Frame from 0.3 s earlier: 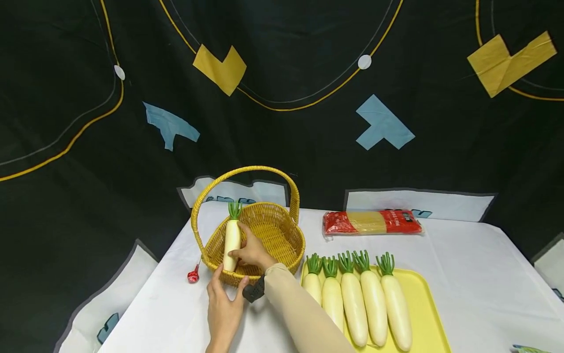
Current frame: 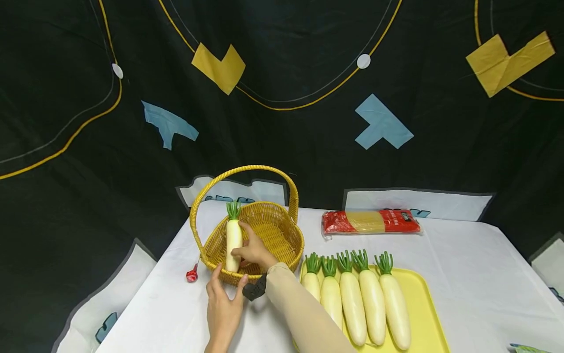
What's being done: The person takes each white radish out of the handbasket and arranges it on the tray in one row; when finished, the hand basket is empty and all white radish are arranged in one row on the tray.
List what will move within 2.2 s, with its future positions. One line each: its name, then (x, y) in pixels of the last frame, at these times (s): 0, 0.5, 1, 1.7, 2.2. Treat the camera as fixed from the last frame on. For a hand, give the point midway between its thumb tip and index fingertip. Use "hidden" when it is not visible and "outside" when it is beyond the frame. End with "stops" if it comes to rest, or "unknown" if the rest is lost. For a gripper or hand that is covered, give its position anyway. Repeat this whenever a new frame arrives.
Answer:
white radish with green top: (234, 241) (245, 229) (278, 231) (412, 281) (417, 311)
right hand: (229, 236) (245, 222) (280, 223) (408, 269) (410, 297)

